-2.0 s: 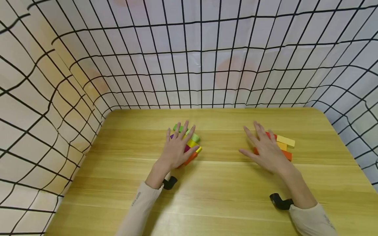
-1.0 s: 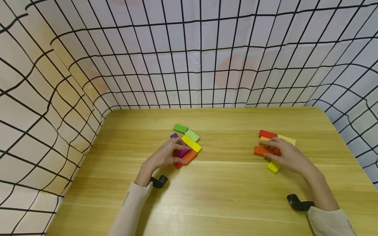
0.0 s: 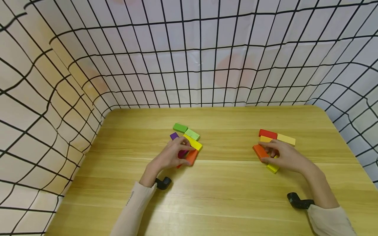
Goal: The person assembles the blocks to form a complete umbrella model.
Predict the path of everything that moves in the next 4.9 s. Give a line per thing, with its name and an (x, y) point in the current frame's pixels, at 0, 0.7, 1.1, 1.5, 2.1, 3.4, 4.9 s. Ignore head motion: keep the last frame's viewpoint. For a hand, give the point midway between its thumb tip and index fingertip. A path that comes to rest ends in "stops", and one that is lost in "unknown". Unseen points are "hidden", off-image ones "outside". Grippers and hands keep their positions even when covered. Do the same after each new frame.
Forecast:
orange wooden block: (191, 157) (193, 157) (194, 156) (200, 155) (212, 149) (217, 145) (218, 145)
orange wooden block: (260, 153) (261, 155) (259, 153) (252, 154) (235, 154) (224, 161) (218, 161)
left hand: (196, 157) (197, 158) (198, 157) (205, 156) (217, 149) (218, 144) (217, 144)
right hand: (261, 152) (261, 155) (260, 153) (251, 154) (236, 154) (228, 160) (222, 160)

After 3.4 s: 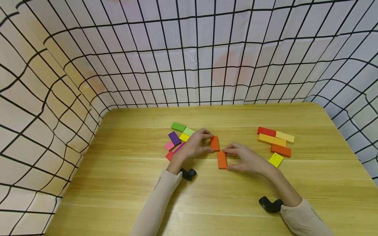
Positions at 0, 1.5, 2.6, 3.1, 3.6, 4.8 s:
short yellow block: (276, 160) (276, 160) (276, 160) (272, 161) (266, 160) (222, 172)
left hand: (217, 142) (216, 142) (217, 153) stops
right hand: (226, 159) (220, 158) (270, 156) (274, 161) (268, 160) (223, 173)

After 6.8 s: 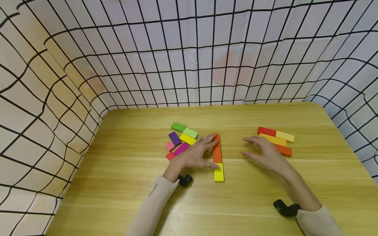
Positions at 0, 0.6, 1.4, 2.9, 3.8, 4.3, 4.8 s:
long light-orange block: (273, 140) (272, 140) (270, 142) (230, 132) stops
right hand: (245, 147) (271, 140) (268, 142) (228, 131) (226, 131) (220, 151) (220, 153)

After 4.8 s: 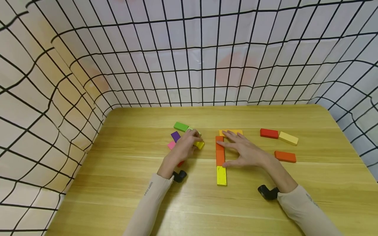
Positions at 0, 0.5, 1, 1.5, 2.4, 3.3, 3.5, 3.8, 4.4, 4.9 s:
long yellow block: (196, 142) (196, 140) (202, 136) (211, 131) (212, 132) (208, 133) stops
left hand: (202, 145) (202, 142) (209, 136) (218, 132) (219, 132) (223, 152) (222, 152) (225, 155) unknown

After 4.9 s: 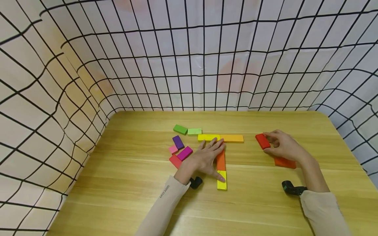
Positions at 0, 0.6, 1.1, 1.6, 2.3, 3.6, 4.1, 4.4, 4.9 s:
red wooden block: (263, 141) (258, 140) (246, 134) stops
pale yellow block: (290, 143) (290, 143) (290, 143) (290, 143) (290, 143) (283, 141) (280, 140) (277, 140) (253, 123)
right hand: (264, 141) (257, 139) (246, 134) (247, 133) (255, 132) (283, 140) (281, 139) (279, 138) (255, 123)

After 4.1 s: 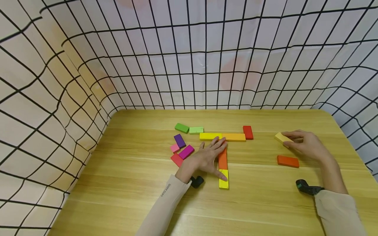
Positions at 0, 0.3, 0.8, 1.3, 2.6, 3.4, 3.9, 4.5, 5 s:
pale yellow block: (283, 139) (281, 139) (256, 122) (240, 119) stops
right hand: (284, 138) (282, 137) (258, 121) (243, 118) (240, 119) (241, 119) (241, 119) (242, 119) (264, 125)

